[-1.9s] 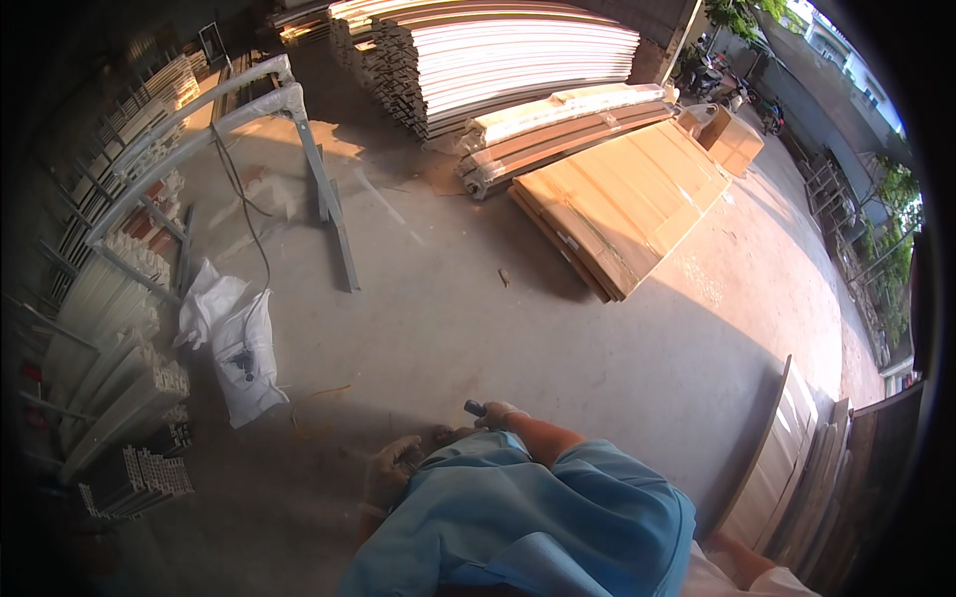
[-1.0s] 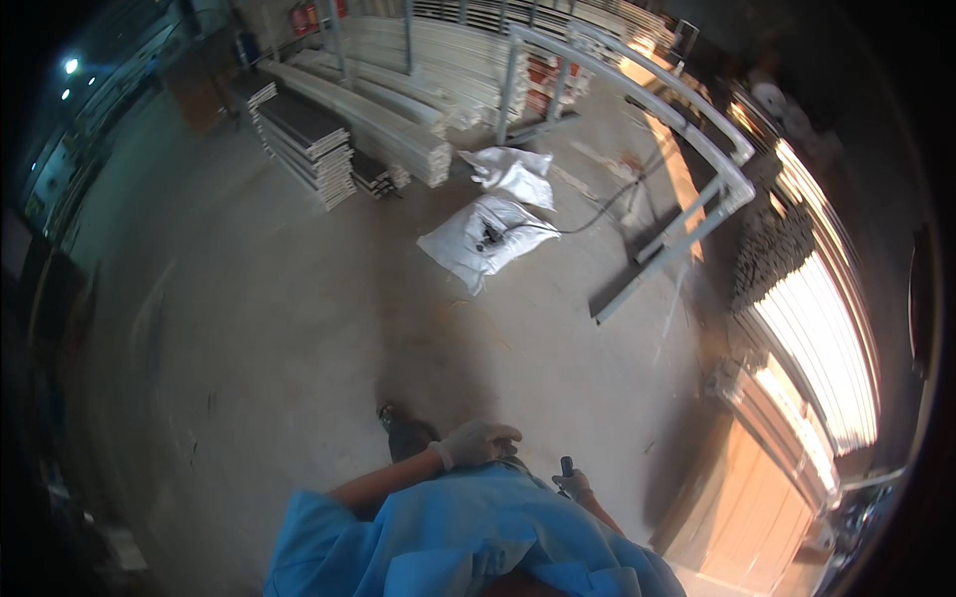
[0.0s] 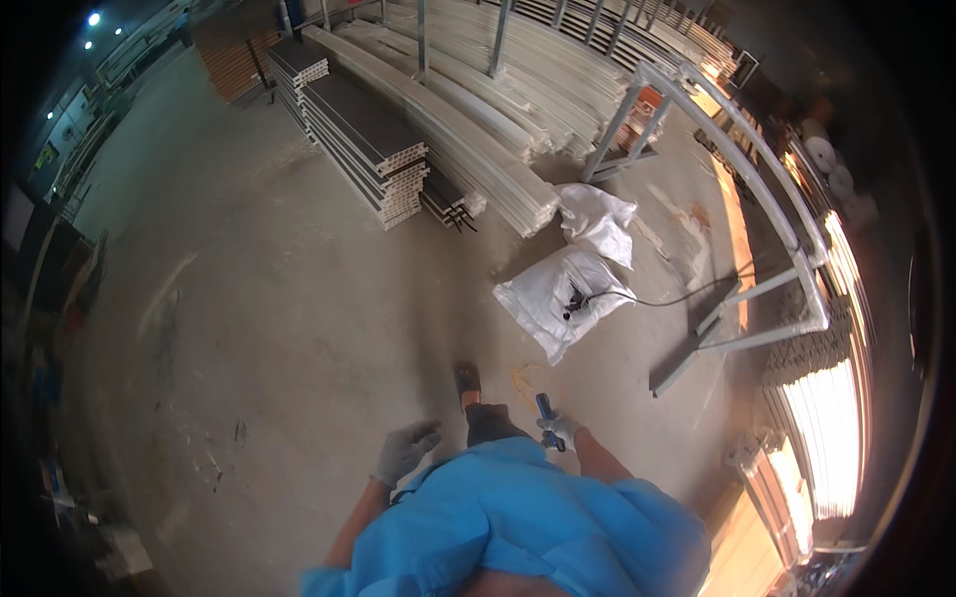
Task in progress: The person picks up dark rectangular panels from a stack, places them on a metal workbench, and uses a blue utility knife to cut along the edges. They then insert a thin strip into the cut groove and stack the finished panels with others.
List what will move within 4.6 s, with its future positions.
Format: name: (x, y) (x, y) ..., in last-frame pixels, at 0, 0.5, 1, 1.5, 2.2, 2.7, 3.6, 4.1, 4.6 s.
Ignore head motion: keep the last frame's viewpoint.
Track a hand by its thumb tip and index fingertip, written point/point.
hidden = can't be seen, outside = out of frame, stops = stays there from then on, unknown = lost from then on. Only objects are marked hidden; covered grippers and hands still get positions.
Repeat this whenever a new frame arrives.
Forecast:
blue utility knife: (548, 415) (500, 251) (454, 205) (425, 191) (420, 180) (422, 182) (463, 215) (472, 218) (474, 223)
left hand: (437, 435)/(435, 422) (382, 332)/(381, 327) (287, 239)/(289, 240) (296, 207)/(298, 211) (297, 183)/(296, 190) (312, 166)/(312, 172) (324, 98)/(317, 99) (338, 92)/(330, 100) (340, 93)/(332, 103)
right hand: (536, 425)/(544, 419) (485, 262)/(491, 270) (436, 202)/(435, 211) (414, 181)/(416, 189) (412, 169)/(412, 183) (415, 174)/(411, 183) (454, 212)/(444, 223) (468, 219)/(448, 227) (463, 222)/(452, 236)

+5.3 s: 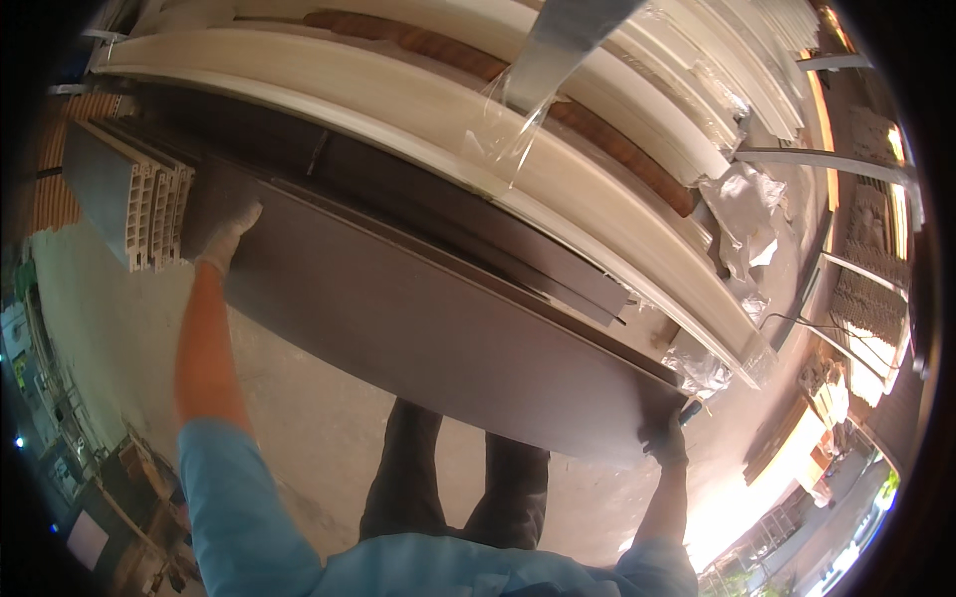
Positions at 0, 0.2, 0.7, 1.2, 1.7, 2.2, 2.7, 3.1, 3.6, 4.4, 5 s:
blue utility knife: (689, 413) (694, 429) (659, 525) (645, 551) (668, 565) (671, 569) (735, 540) (767, 509) (843, 451) hidden hidden
dark rectangular panels: (445, 337) (460, 364) (518, 505) (608, 538) (694, 529) (745, 506) (776, 488) (809, 458) (837, 433) (896, 369) (902, 321)
left hand: (253, 208)/(246, 215) (252, 233)/(248, 243) (258, 312)/(258, 292) (508, 405)/(452, 351) (759, 395)/(736, 345) (823, 391)/(814, 364) (825, 393)/(816, 369) (857, 377)/(850, 357) (840, 378)/(833, 367) (845, 453)/(835, 442) (854, 445)/(844, 438)
right hand: (679, 409)/(651, 414) (685, 423)/(658, 423) (658, 516)/(638, 521) (647, 546)/(630, 543) (670, 559)/(657, 555) (677, 564)/(661, 559) (734, 535)/(724, 534) (767, 505)/(759, 503) (835, 450)/(836, 449) unknown

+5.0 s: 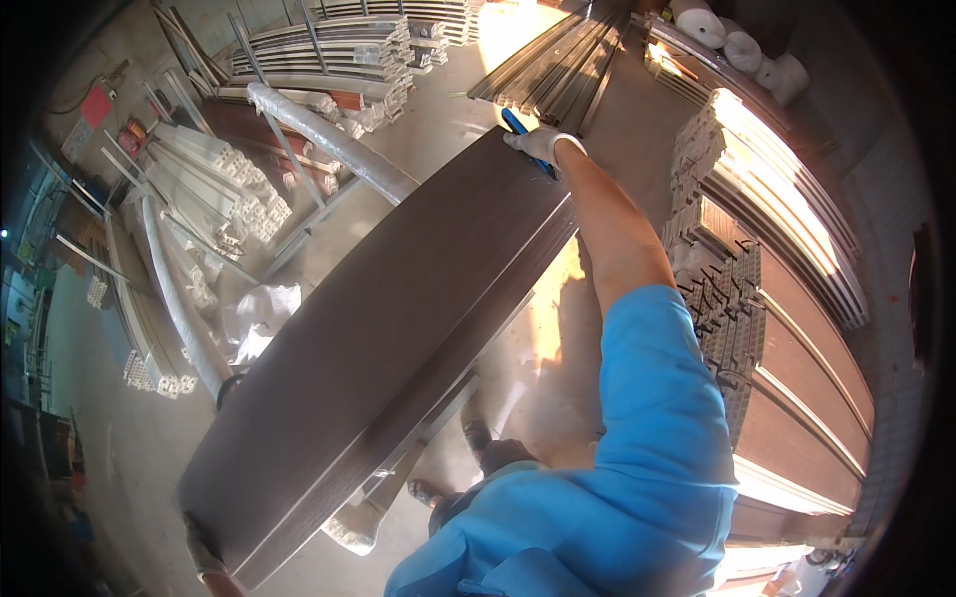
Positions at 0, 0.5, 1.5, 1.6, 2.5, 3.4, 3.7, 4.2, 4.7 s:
blue utility knife: (521, 134) (516, 115) (270, 420) (258, 439) (157, 518) hidden hidden hidden hidden
dark rectangular panels: (381, 343) (351, 366) (266, 460) (266, 460) (266, 460) (266, 460) hidden hidden hidden
left hand: (185, 514)/(197, 504) (194, 510)/(206, 510) outside outside (247, 594)/(257, 594) (141, 527)/(146, 530) (113, 463)/(119, 466) (109, 415)/(114, 421) (100, 387)/(104, 392)
right hand: (503, 139)/(524, 146) (503, 130)/(522, 124) (268, 421)/(250, 391) (241, 437)/(221, 406) (184, 505)/(186, 496) (129, 456)/(134, 452) (129, 423)/(134, 420) (125, 370)/(126, 373) (144, 366)/(152, 369)

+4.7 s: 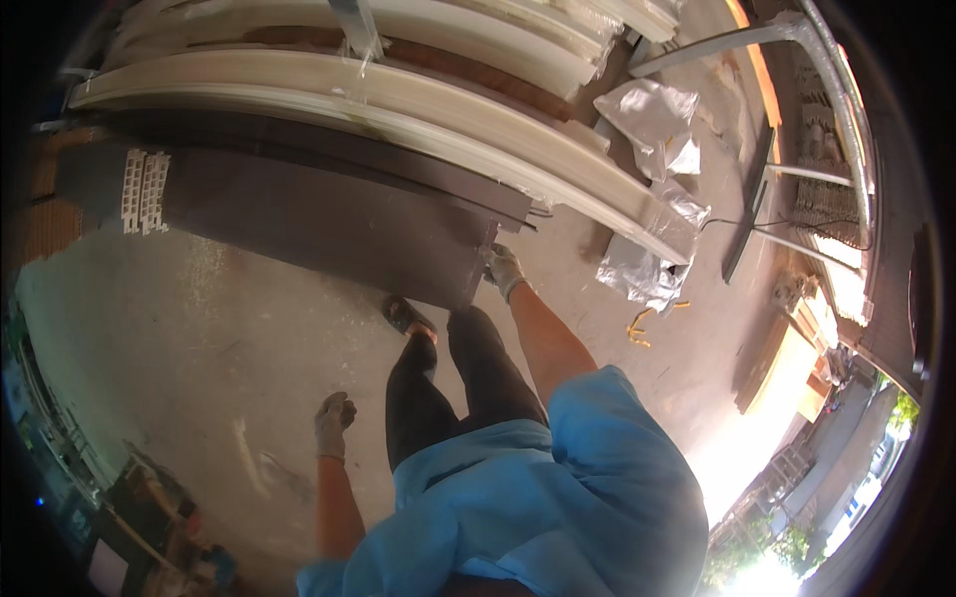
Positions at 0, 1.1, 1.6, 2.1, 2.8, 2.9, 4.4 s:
dark rectangular panels: (332, 218) (307, 234) (294, 254) (515, 185) (513, 505) (493, 472) (353, 239)
left hand: (338, 394)/(344, 394) (244, 245)/(264, 246) (288, 296)/(300, 281) (424, 470)/(436, 365) (562, 424)/(531, 374) (538, 402)/(503, 353) (294, 176)/(285, 161)
right hand: (477, 247)/(484, 246) (508, 255)/(491, 263) (585, 334)/(569, 336) (713, 458)/(740, 401) (605, 501)/(607, 469) (580, 484)/(578, 453) (317, 289)/(320, 291)

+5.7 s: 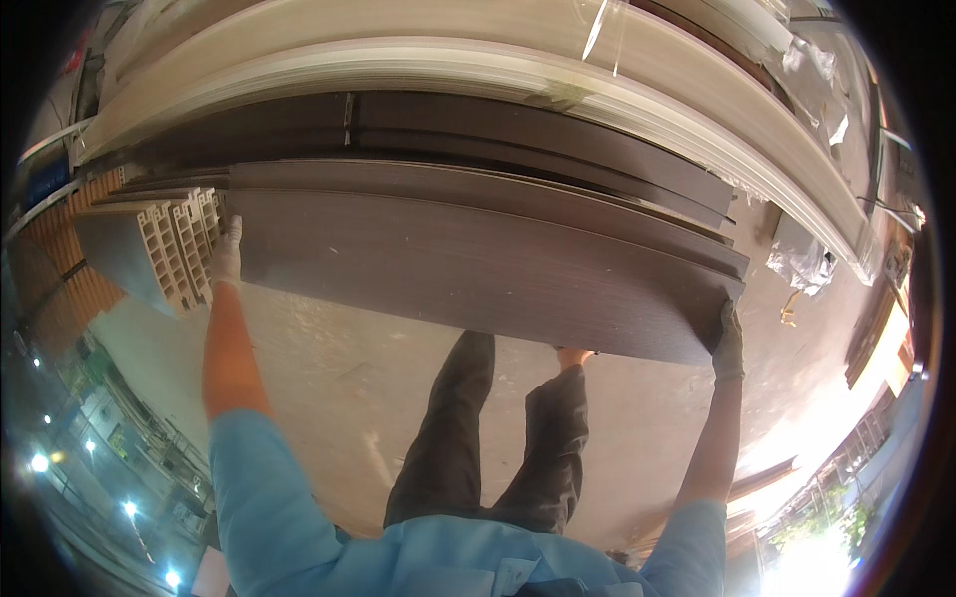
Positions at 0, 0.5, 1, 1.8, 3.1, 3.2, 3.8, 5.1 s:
dark rectangular panels: (481, 261) (492, 261) (521, 267) (662, 464) (871, 366) (875, 360) hidden hidden
left hand: (241, 216)/(228, 222) (267, 226)/(243, 230) (252, 202)/(244, 203) (367, 303)/(336, 276) unknown
right hand: (729, 303)/(717, 293) (748, 309)/(735, 299) (743, 302)/(731, 297) (729, 482)/(723, 471) (775, 482)/(767, 461) (779, 476)/(771, 455) (846, 402)/(843, 375) unknown

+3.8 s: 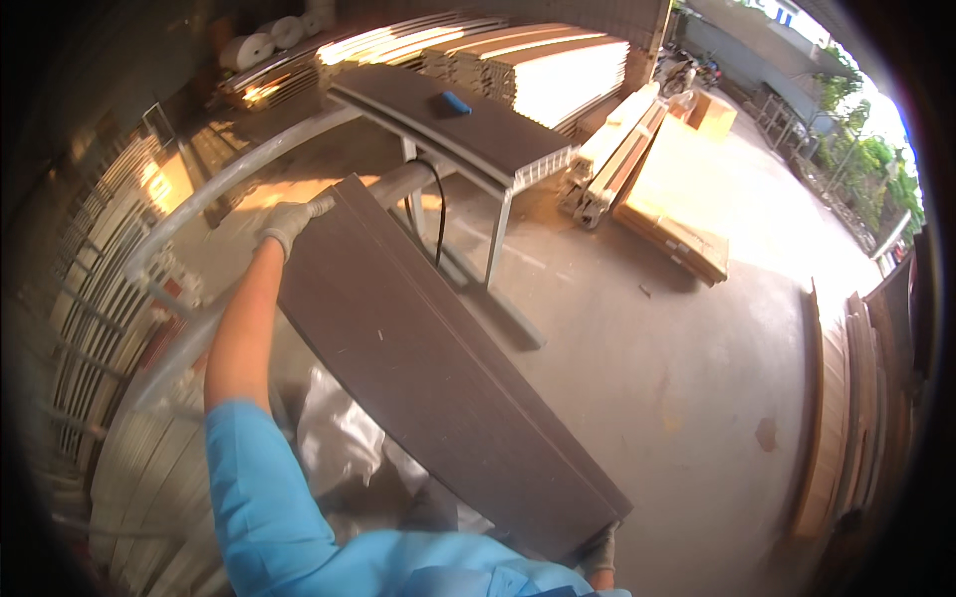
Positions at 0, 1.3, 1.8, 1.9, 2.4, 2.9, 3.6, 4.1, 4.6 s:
dark rectangular panels: (433, 381) (336, 209) (321, 174) (322, 171) (320, 168) (320, 168) (320, 168) hidden hidden
left hand: (331, 202)/(305, 206) (317, 289)/(311, 275) (309, 246)/(308, 244) (306, 236)/(311, 238) (433, 595)/(427, 588) (403, 595)/(402, 585) outside outside outside
right hand: (617, 520)/(590, 510) (379, 282)/(362, 294) (359, 222)/(351, 231) (364, 221)/(358, 228) (633, 518)/(638, 507) (588, 483)/(586, 478) outside outside outside

